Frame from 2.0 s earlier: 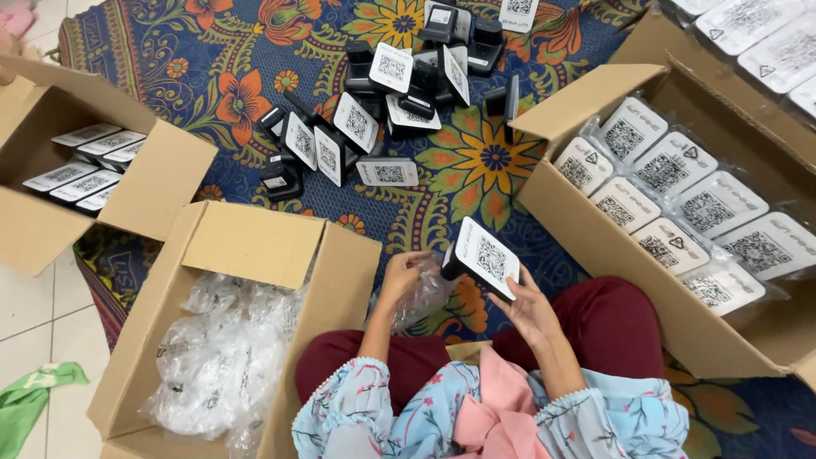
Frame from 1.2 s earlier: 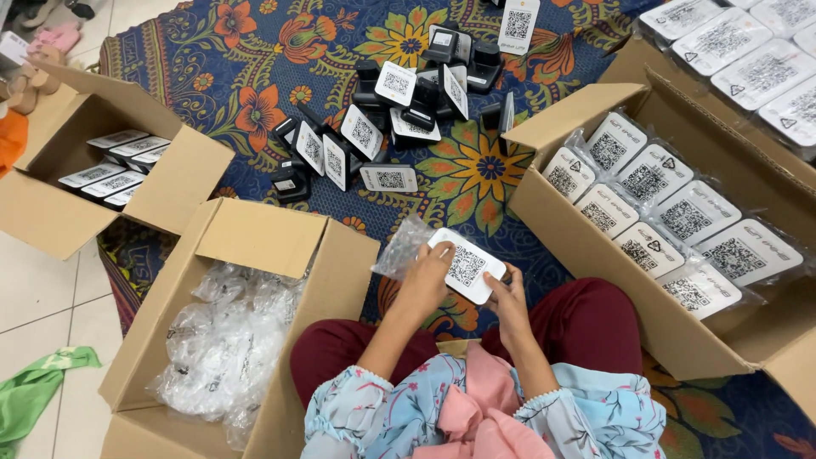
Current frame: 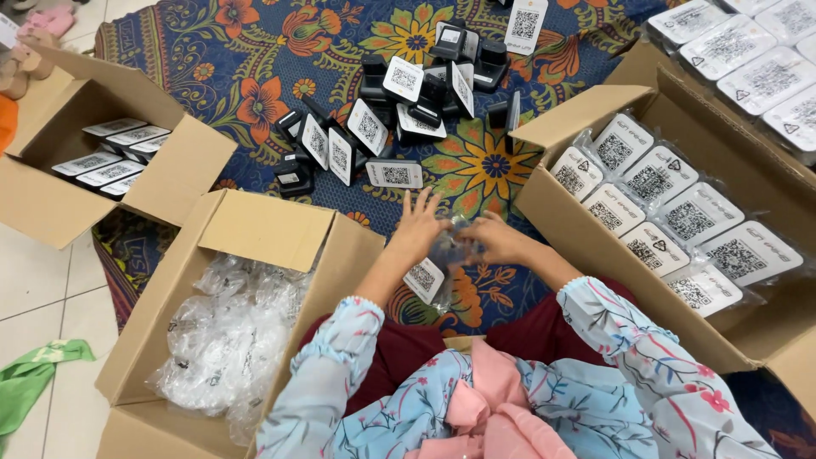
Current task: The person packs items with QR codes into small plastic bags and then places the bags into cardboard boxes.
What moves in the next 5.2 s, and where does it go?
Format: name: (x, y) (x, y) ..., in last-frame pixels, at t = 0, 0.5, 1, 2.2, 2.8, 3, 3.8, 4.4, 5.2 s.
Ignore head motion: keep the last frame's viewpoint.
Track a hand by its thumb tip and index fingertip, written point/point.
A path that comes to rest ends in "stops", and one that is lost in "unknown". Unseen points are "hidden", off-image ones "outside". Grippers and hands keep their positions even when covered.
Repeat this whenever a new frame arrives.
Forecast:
black stand with white QR plate: (427, 275) (432, 276) (425, 284) (423, 262) (626, 238) (774, 244) (737, 260) hidden hidden
clear plastic bag: (441, 261) (440, 257) (430, 273) (426, 259) (625, 227) (776, 235) (736, 258) hidden hidden
left hand: (426, 234)/(447, 221) (393, 228)/(386, 191) (420, 239)/(429, 238) (424, 250)/(408, 240) (577, 251)/(588, 214) (688, 249)/(709, 222) (678, 255)/(715, 232) (490, 216)/(497, 185) (233, 292)/(213, 279)
right hand: (467, 267)/(455, 242) (498, 236)/(519, 204) (452, 259)/(448, 251) (462, 258)/(468, 261) (612, 261)/(641, 205) (733, 268)/(795, 217) (699, 282)/(750, 261) (505, 224)/(513, 193) (307, 282)/(299, 279)

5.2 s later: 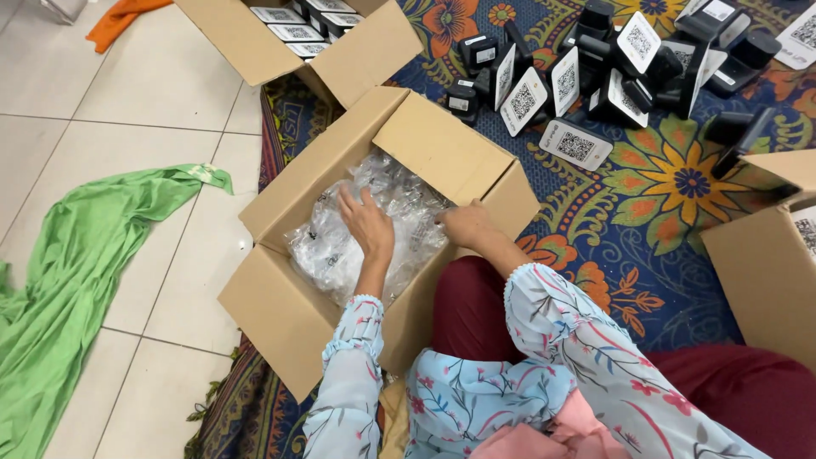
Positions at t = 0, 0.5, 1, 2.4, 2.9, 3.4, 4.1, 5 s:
black stand with white QR plate: (575, 145) (575, 145) (575, 145) (575, 145) (575, 145) (575, 145) (575, 145) (650, 291)
clear plastic bag: hidden (393, 208) (473, 191) (541, 222) (577, 252) (575, 285) (590, 242) (592, 247)
left hand: (376, 209)/(365, 188) (362, 193)/(371, 183) (503, 191)/(515, 175) (542, 234)/(537, 225) (592, 256)/(588, 252) (586, 276)/(583, 261) (557, 232)/(572, 216) (572, 242)/(585, 217)
right hand: (444, 231)/(435, 224) (447, 234)/(422, 213) (489, 211)/(495, 188) (556, 276)/(585, 242) (614, 267)/(609, 273) (595, 278)/(594, 267) (617, 215)/(610, 217) (661, 319)/(652, 308)

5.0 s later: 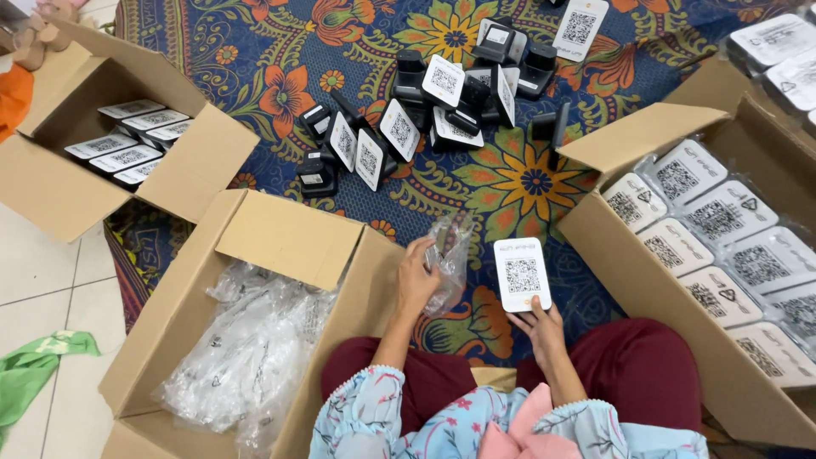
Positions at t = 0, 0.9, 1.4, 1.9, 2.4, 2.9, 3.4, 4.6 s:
black stand with white QR plate: (522, 274) (512, 301) (499, 285) (475, 327) (475, 311) (472, 304) (467, 307) (468, 297)
clear plastic bag: (446, 264) (468, 257) (530, 287) (479, 305) (475, 291) (473, 284) (466, 297) (467, 292)
left hand: (433, 264)/(434, 239) (471, 291)/(485, 252) (537, 340)/(564, 296) (462, 281)/(461, 242) (421, 245)/(423, 237) (449, 257)/(452, 251) (460, 273)/(450, 266) (464, 286)/(461, 269)
right hand: (536, 296)/(529, 288) (534, 307)/(532, 295) (510, 290)/(522, 288) (484, 274)/(474, 271) (529, 264)/(518, 249) (499, 278)/(503, 256) (466, 278)/(456, 264) (479, 246)/(478, 256)

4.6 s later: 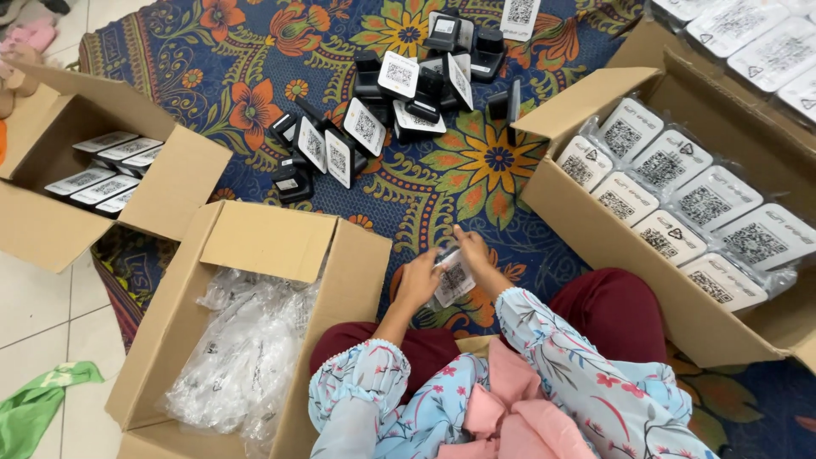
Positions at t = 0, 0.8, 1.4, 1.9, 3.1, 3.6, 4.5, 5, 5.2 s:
black stand with white QR plate: (451, 277) (650, 122) (632, 119) (620, 118) stops
clear plastic bag: (450, 272) (652, 124) (635, 121) (622, 122) stops
clear plastic bag: hidden hidden hidden hidden (273, 236) (418, 232) (452, 254) (408, 241) (429, 230)
left hand: (444, 265)/(440, 250) (602, 151)/(592, 146) (587, 155)/(575, 150) (382, 195)/(378, 191) (274, 249)/(271, 232) (400, 189)/(387, 165) (423, 232)/(429, 225) (482, 214)/(475, 213) (529, 220)/(521, 218)
right hand: (456, 226)/(456, 237) (657, 148)/(681, 125) (643, 141)/(669, 118) (408, 214)/(405, 195) (306, 296)/(291, 262) (448, 235)/(446, 242) (487, 236)/(490, 214) (467, 247)/(458, 243) (469, 240)/(450, 235)

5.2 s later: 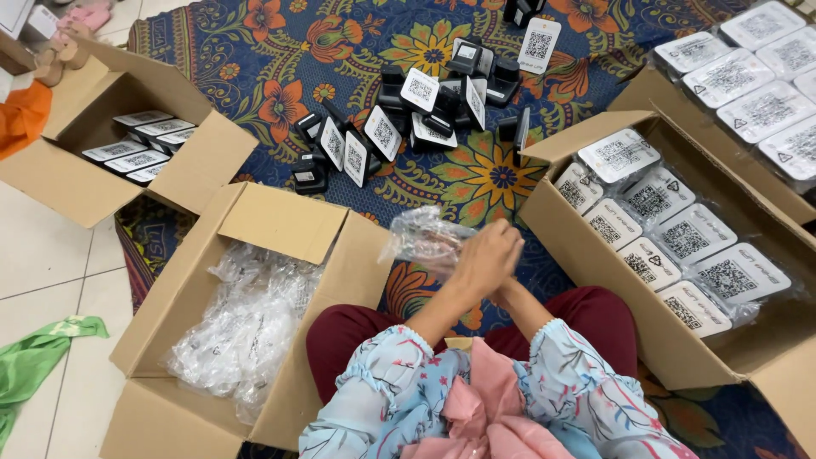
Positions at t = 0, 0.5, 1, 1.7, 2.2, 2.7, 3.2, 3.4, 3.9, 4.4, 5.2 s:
black stand with white QR plate: (516, 133) (516, 133) (516, 133) (516, 133) (516, 133) (496, 166) (510, 231) (492, 254) (493, 275) (498, 271) (443, 278)
clear plastic bag: (427, 240) (477, 260) (456, 243) (443, 248) (448, 217) (445, 218) (456, 239) (454, 229) (433, 234) (446, 239) (471, 266)
left hand: (521, 242)/(514, 239) (438, 211)/(423, 210) (397, 206)/(392, 208) (457, 243)/(454, 229) (433, 223)/(439, 213) (428, 234)/(438, 208) (428, 242)/(448, 215) (430, 248)/(456, 221) (447, 263)/(462, 233) (456, 282)/(475, 252) (481, 292)/(475, 259)
right hand: (465, 255)/(447, 248) (442, 267)/(447, 206) (487, 265)/(498, 212) (471, 256)/(462, 240) (516, 174)/(494, 178) (495, 191)/(488, 190) (533, 264)/(520, 239) (517, 280)/(507, 254) (516, 292)/(514, 271) (518, 289)/(517, 275) (469, 263)/(471, 263)

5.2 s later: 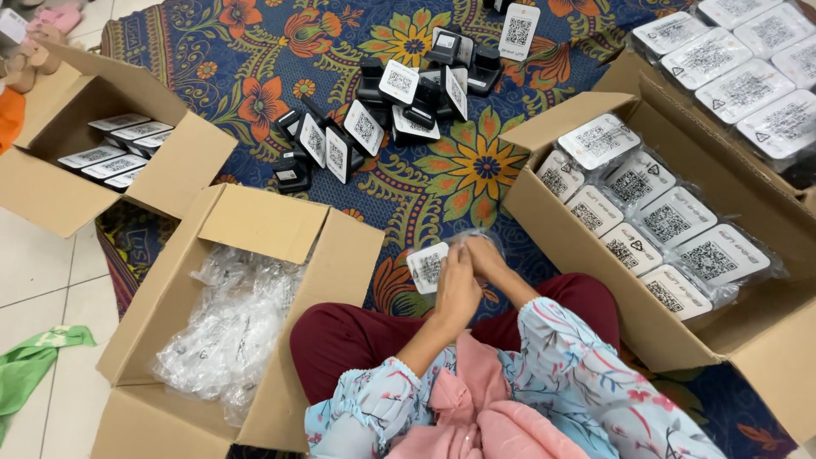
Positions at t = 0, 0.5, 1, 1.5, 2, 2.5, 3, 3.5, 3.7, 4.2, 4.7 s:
black stand with white QR plate: (431, 266) (440, 287) (439, 278) (441, 282) (442, 284) (448, 283) (448, 263) (566, 174) (646, 161) (655, 167) (671, 164)
clear plastic bag: (459, 252) (442, 265) (437, 260) (439, 261) (442, 273) (448, 278) (449, 264) (563, 177) (645, 164) (656, 170) (672, 166)
left hand: (470, 278)/(462, 245) (416, 254)/(431, 242) (365, 217)/(366, 204) (416, 254)/(417, 243) (434, 251)/(435, 252) (450, 269)/(444, 251) (435, 252)/(429, 245) (516, 185)/(519, 182) (594, 177)/(596, 176) (620, 183)/(607, 189) (556, 176)/(552, 176)
right hand: (458, 250)/(460, 250) (473, 248)/(450, 255) (491, 204)/(489, 197) (460, 247)/(456, 238) (444, 245)/(438, 247) (447, 251)/(446, 249) (475, 248)/(473, 257) (561, 200)/(595, 184) (648, 183)/(679, 170) (657, 187)/(683, 182) (603, 173)/(634, 153)

